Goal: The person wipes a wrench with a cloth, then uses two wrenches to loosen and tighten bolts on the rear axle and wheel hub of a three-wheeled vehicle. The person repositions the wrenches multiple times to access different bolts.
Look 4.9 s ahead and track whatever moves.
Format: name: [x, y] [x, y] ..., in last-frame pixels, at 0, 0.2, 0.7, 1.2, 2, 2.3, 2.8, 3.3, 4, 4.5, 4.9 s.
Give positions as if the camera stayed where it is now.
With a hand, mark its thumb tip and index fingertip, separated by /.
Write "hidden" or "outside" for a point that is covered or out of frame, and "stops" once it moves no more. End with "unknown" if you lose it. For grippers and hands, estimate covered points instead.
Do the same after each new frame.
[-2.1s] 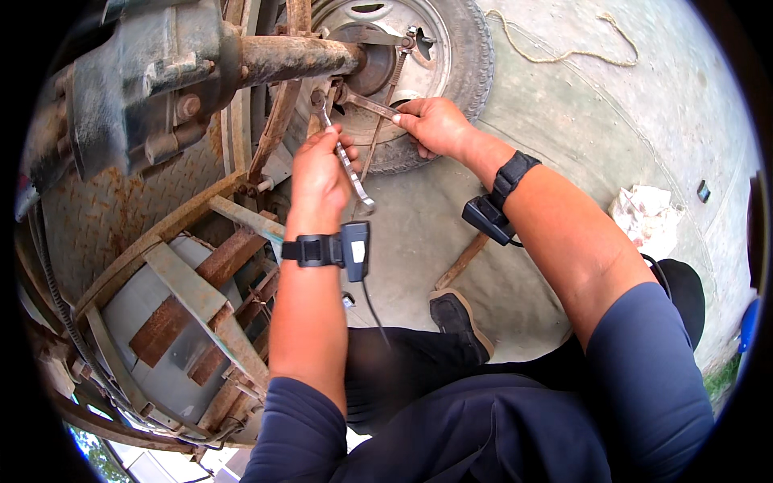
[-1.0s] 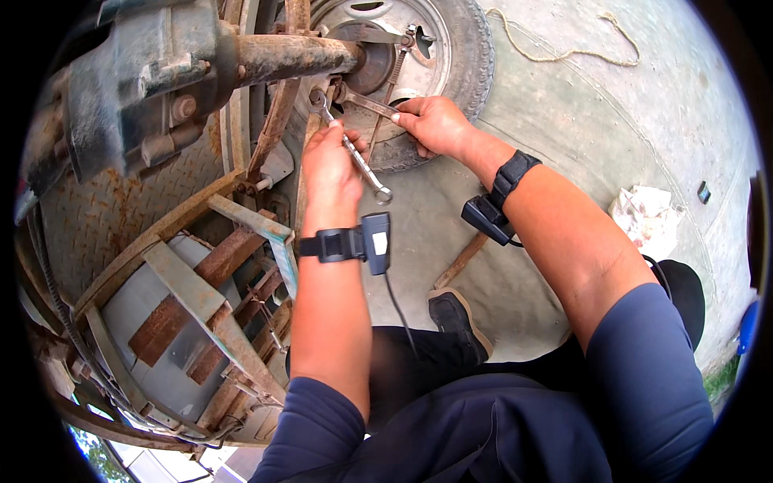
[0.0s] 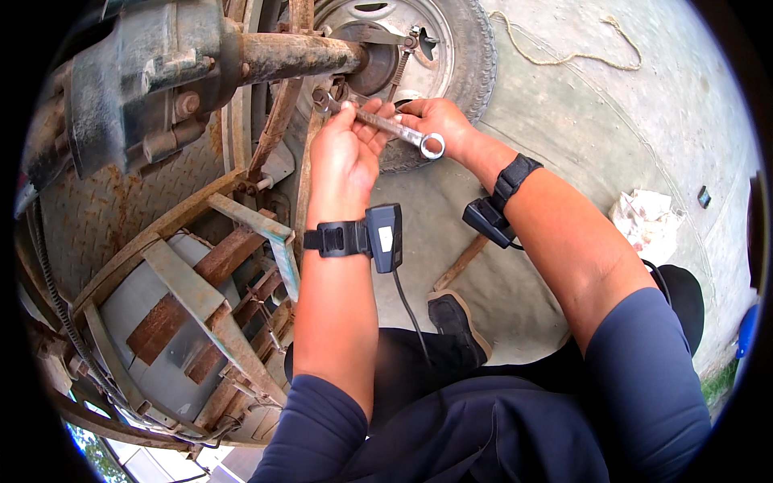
shiny combination wrench: [379, 123] [383, 98] [363, 136] [311, 146] [379, 78] [379, 72] [328, 162] [348, 166] [381, 86] [377, 67] [355, 149]
left hand: [346, 105]/[359, 105] [342, 92]/[357, 86] [337, 107]/[352, 108] [312, 138]/[315, 144] [337, 83]/[356, 75] [334, 79]/[355, 70] [326, 127]/[327, 137] [336, 142]/[344, 149] [341, 85]/[356, 79] [336, 76]/[356, 63] [338, 114]/[346, 118]

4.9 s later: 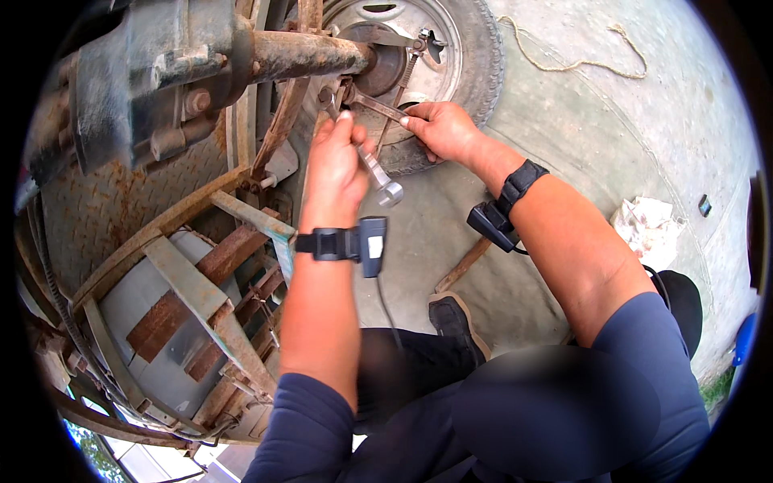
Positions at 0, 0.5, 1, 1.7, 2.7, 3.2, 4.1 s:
shiny combination wrench: [361, 149] [344, 166] [389, 111] [386, 73] [388, 130] [391, 75] [337, 165]
left hand: [345, 113]/[353, 118] [334, 137]/[343, 146] [353, 97]/[368, 95] [347, 76]/[364, 69] [359, 112]/[373, 116] [353, 77]/[373, 68] [334, 147]/[341, 156]

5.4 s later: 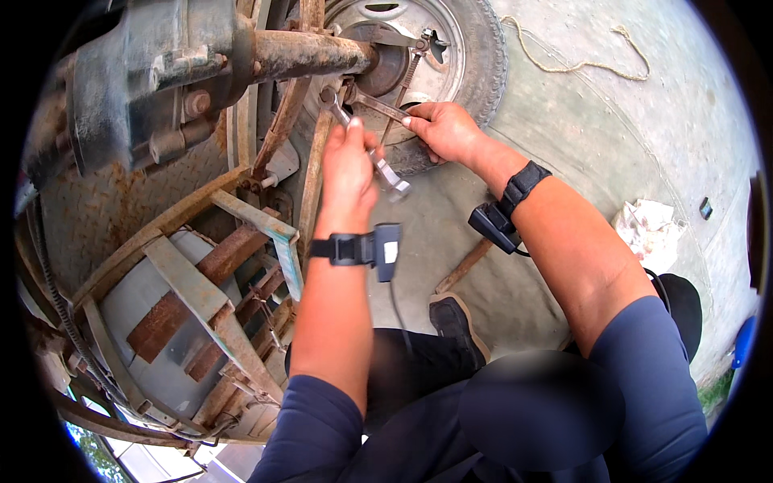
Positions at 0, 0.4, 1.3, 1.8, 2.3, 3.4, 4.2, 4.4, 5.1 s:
shiny combination wrench: [366, 145] [308, 142] [391, 92] [297, 124] [393, 144] [313, 133] [391, 118] [393, 98] [302, 128]
left hand: [355, 119]/[365, 124] [314, 142]/[314, 148] [359, 84]/[376, 80] [301, 131]/[292, 130] [373, 128]/[383, 131] [316, 136]/[312, 135] [367, 101]/[382, 103] [365, 87]/[381, 86] [303, 136]/[295, 137]

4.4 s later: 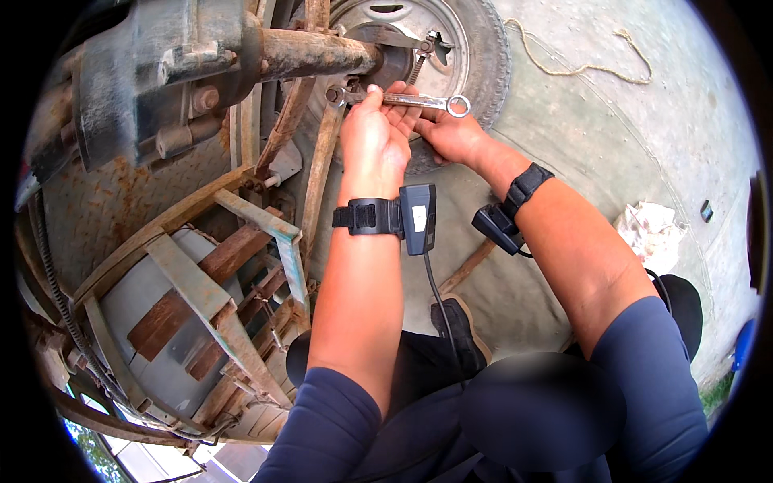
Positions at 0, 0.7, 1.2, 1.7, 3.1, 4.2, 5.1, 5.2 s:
shiny combination wrench: [400, 99] [308, 127] [395, 131] [396, 104] [407, 108] [331, 156] [384, 135] [357, 152]
left hand: [372, 88]/[388, 88] [309, 135]/[302, 136] [374, 115]/[384, 120] [371, 91]/[382, 91] [381, 94]/[398, 92] [338, 142]/[339, 151] [370, 110]/[378, 117] [353, 129]/[358, 139]
right hand: [413, 123]/[413, 128] [410, 123]/[410, 121] [412, 118]/[411, 113] [413, 125]/[410, 127] stops

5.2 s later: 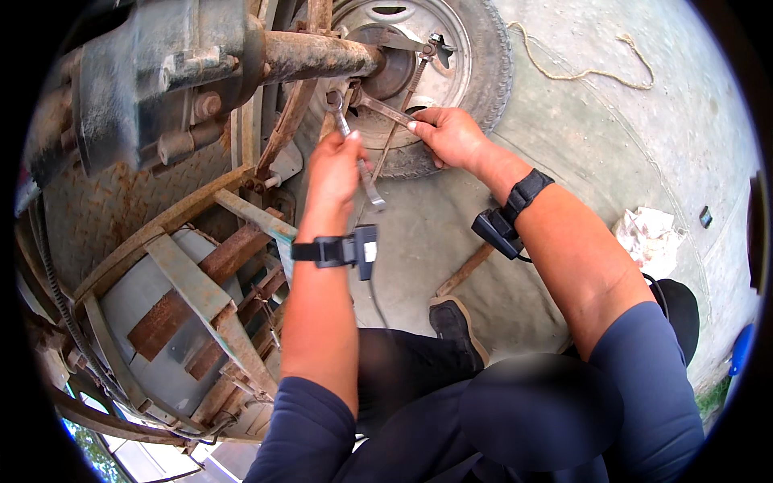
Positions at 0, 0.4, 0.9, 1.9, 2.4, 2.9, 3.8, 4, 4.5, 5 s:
shiny combination wrench: [356, 155] [299, 131] [396, 132] [399, 55] [403, 89] [291, 120] [408, 90] [409, 73] [401, 77] [291, 115]
left hand: [353, 131]/[358, 142] [304, 136]/[294, 136] [375, 112]/[385, 116] [360, 64]/[380, 54] [368, 82]/[386, 79] [302, 125]/[290, 120] [371, 82]/[393, 80] [366, 73]/[389, 67] [362, 77]/[380, 74] [300, 120]/[288, 114]

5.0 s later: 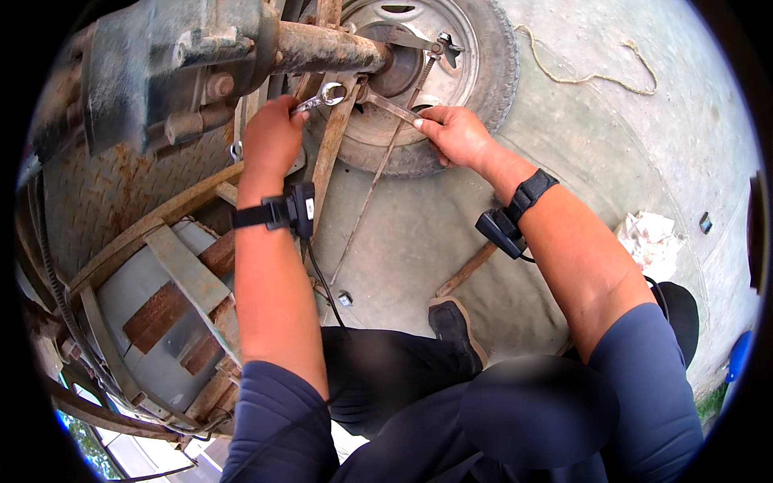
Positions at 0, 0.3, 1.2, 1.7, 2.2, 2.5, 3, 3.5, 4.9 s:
shiny combination wrench: [298, 110] [321, 125] [411, 62] [343, 145] [316, 132] [413, 140] [414, 77] [406, 44] [330, 147]
left hand: [307, 115]/[295, 108] [324, 133]/[318, 133] [368, 68]/[390, 59] [346, 129]/[342, 134] [321, 139]/[312, 139] [382, 119]/[393, 124] [374, 73]/[396, 72] [364, 63]/[382, 51] [331, 134]/[333, 138]

